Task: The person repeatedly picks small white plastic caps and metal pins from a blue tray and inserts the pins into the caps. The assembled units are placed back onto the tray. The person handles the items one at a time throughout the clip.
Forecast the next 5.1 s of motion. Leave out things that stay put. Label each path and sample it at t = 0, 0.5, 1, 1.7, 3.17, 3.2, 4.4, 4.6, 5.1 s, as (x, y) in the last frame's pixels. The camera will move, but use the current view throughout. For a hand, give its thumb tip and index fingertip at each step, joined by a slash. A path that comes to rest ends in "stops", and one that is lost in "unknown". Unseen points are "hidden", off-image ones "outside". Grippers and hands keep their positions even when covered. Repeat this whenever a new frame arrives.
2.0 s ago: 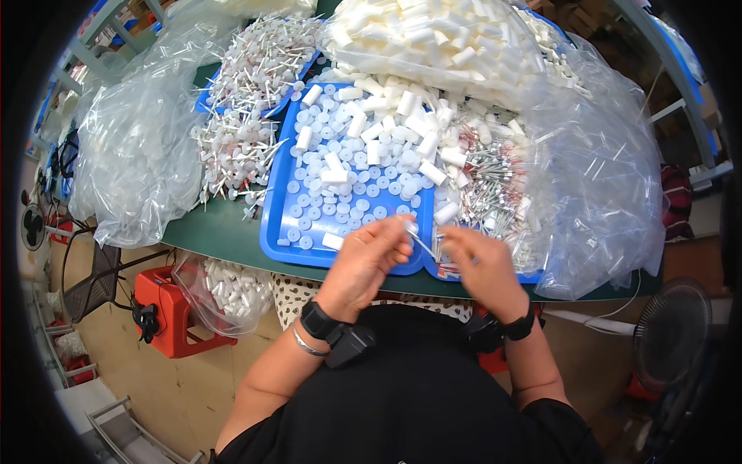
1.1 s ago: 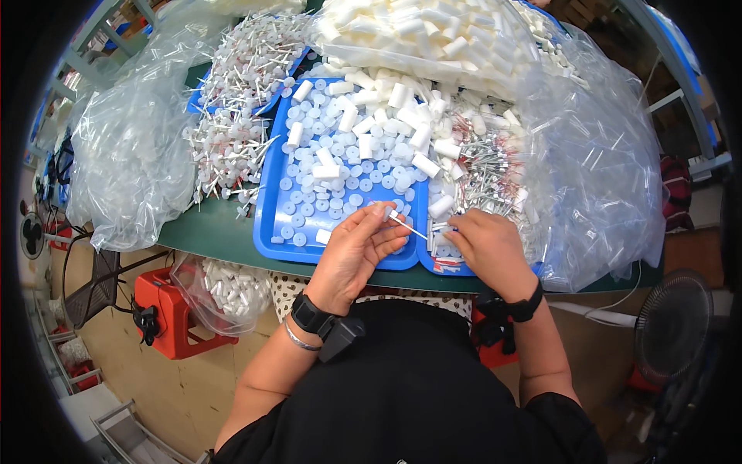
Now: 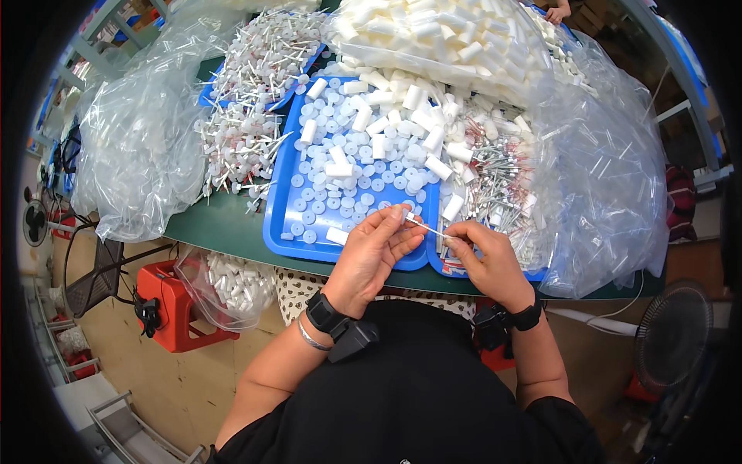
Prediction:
translucent round plastic cap: (406, 213) (425, 231) hidden hidden hidden hidden hidden hidden hidden
translucent round plastic cap: hidden hidden hidden hidden (430, 234) (429, 234) (393, 212) (405, 214) (409, 217)
metal pin with white stem: hidden hidden hidden hidden (437, 235) (436, 235) (415, 226) (427, 226) (431, 230)
left hand: (394, 209)/(409, 210) (419, 230)/(431, 221) (257, 127)/(273, 121) (384, 215)/(390, 205) (421, 230)/(438, 230) (420, 229)/(437, 229) (381, 207)/(397, 208) (394, 207)/(411, 209) (398, 212)/(413, 213)
right hand: (453, 243)/(451, 235) (444, 236)/(436, 237) (495, 213)/(494, 202) (487, 222)/(494, 221) (440, 243)/(444, 245) (439, 243)/(444, 244) (492, 237)/(492, 234) (476, 245)/(477, 239) (463, 245)/(465, 238)

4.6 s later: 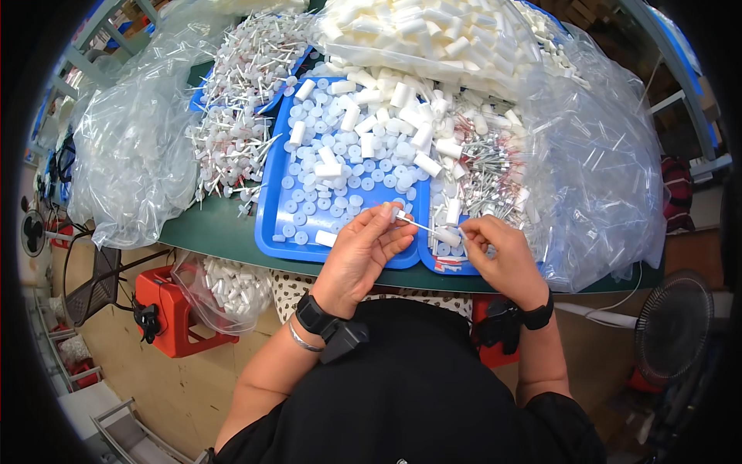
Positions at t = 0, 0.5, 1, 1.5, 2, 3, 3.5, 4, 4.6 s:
translucent round plastic cap: (394, 212) (399, 215) (394, 215) (411, 226) (376, 196) hidden hidden hidden hidden
metal pin with white stem: (417, 224) (421, 228) (417, 227) (422, 229) (396, 209) hidden hidden hidden hidden
metal pin with white stem: hidden hidden hidden hidden hidden hidden (452, 227) (441, 237) (430, 238)
left hand: (383, 206)/(401, 207) (387, 211)/(403, 211) (385, 212)/(399, 210) (403, 227)/(415, 213) (366, 199)/(375, 186) (361, 217)/(366, 207) (396, 212)/(418, 217) (397, 215)/(415, 214) (411, 226)/(424, 222)
right hand: (467, 242)/(468, 235) (455, 242)/(456, 235) (451, 237)/(453, 231) (436, 226)/(429, 241) (434, 226)/(422, 224) (482, 210)/(484, 204) (457, 234)/(458, 221) (448, 245)/(454, 239) (442, 244)/(445, 238)

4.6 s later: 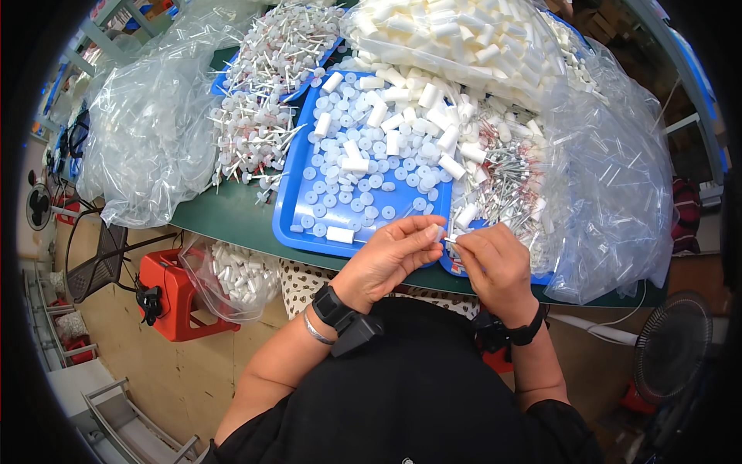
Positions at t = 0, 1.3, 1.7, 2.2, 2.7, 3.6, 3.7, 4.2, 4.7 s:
translucent round plastic cap: (439, 233) (423, 216) (422, 218) (426, 218) (425, 220) hidden hidden hidden hidden
left hand: (432, 226)/(444, 223) (413, 212)/(426, 210) (414, 213)/(427, 211) (419, 214)/(431, 212) (419, 217)/(431, 214) (376, 187)/(378, 173) (384, 214)/(392, 202) (421, 218)/(429, 208) (418, 217)/(433, 216)
right hand: (461, 246)/(465, 241) (488, 254)/(490, 255) (491, 250)/(495, 248) (475, 247)/(475, 239) (472, 238)/(473, 233) (491, 199)/(490, 194) (496, 200)/(497, 194) (482, 221)/(479, 213) (468, 229)/(470, 223)

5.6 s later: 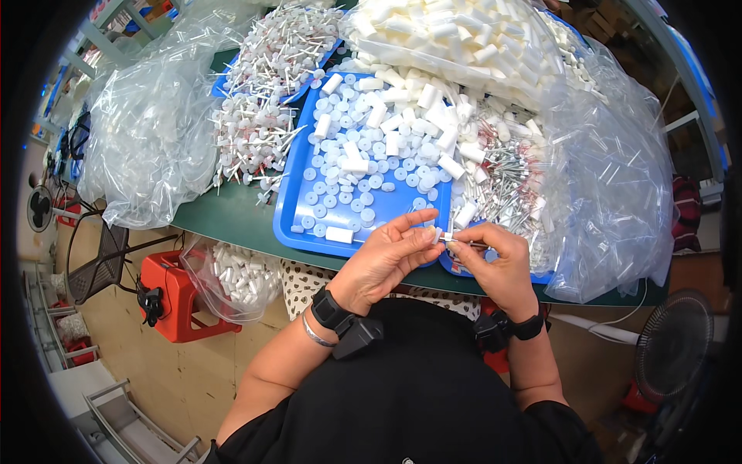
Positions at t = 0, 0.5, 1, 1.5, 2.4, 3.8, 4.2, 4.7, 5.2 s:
translucent round plastic cap: (438, 235) (436, 230) (413, 209) (414, 209) (428, 220) hidden hidden hidden hidden
metal pin with white stem: (454, 239) (444, 232) (435, 223) (437, 222) (447, 229) hidden hidden hidden hidden
translucent round plastic cap: hidden hidden hidden hidden hidden hidden (423, 209) (424, 223) (437, 231)
metal pin with white stem: hidden hidden hidden hidden hidden hidden (478, 223) (455, 232) (447, 234)
left hand: (427, 228)/(439, 222) (428, 227)/(442, 231) (404, 205)/(416, 210) (404, 207)/(416, 208) (422, 219)/(430, 215) (383, 203)/(394, 189) (415, 204)/(425, 202) (413, 213)/(431, 216) (430, 226)/(441, 225)
right hand: (458, 243)/(460, 240) (453, 242)/(453, 237) (471, 221)/(465, 217) (475, 225)/(474, 223) (462, 238)/(464, 232) (498, 214)/(493, 207) (482, 233)/(487, 224) (467, 240)/(469, 233) (455, 245)/(457, 240)

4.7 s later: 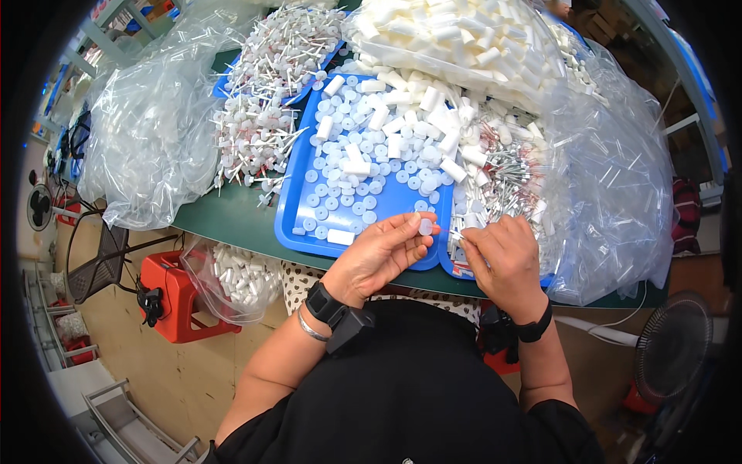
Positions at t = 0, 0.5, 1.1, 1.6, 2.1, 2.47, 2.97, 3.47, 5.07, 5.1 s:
translucent round plastic cap: (425, 226) (439, 234) (414, 212) (414, 215) (415, 215) (415, 215) (413, 212) (412, 212) hidden hidden
metal pin with white stem: (457, 235) (448, 237) (437, 221) (436, 226) (437, 227) (437, 225) (435, 221) (435, 221) hidden hidden
left hand: (415, 216)/(432, 218) (431, 229)/(442, 228) (406, 207)/(419, 208) (406, 209)/(418, 209) (406, 211)/(419, 210) (408, 211)/(418, 210) (406, 209)/(415, 208) (404, 209)/(412, 207) (262, 123)/(284, 123) (262, 121)/(282, 122)
right hand: (468, 244)/(470, 236) (456, 248)/(458, 243) (484, 213)/(480, 206) (470, 222)/(462, 214) (469, 231)/(461, 228) (464, 233)/(466, 230) (466, 234)/(468, 229) (464, 232)/(469, 227) (508, 216)/(509, 199) (512, 218)/(512, 204)

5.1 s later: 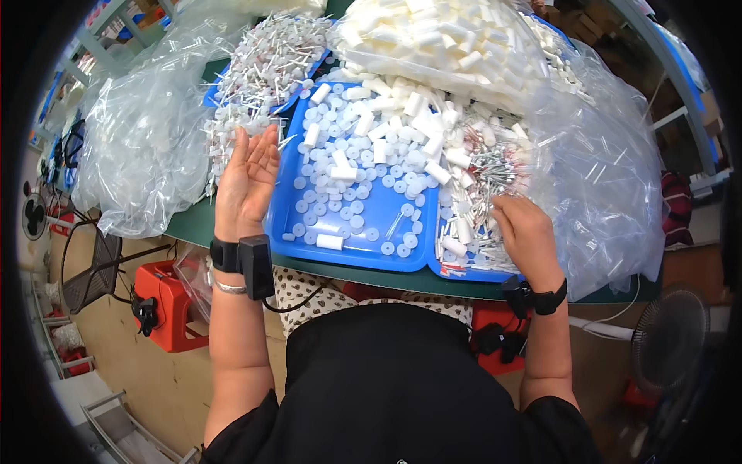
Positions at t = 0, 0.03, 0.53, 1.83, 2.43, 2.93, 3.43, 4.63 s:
translucent round plastic cap: hidden hidden hidden (417, 233) (414, 235) (419, 233) (392, 219) (395, 218)
metal pin with white stem: hidden hidden hidden (465, 229) (428, 237) (427, 233) (408, 240) (414, 234)
left hand: (251, 132)/(272, 131) (251, 130)/(270, 130) (365, 222)/(368, 207) (404, 223)/(421, 223) (409, 231)/(421, 228) (411, 229)/(427, 232) (380, 206)/(400, 215) (382, 209)/(398, 213)
right hand: (494, 216)/(494, 199) (498, 218)/(498, 205) (490, 222)/(483, 220) (457, 234)/(453, 224) (444, 248)/(441, 236) (447, 253)/(435, 232) (467, 227)/(459, 218) (458, 234)/(460, 227)

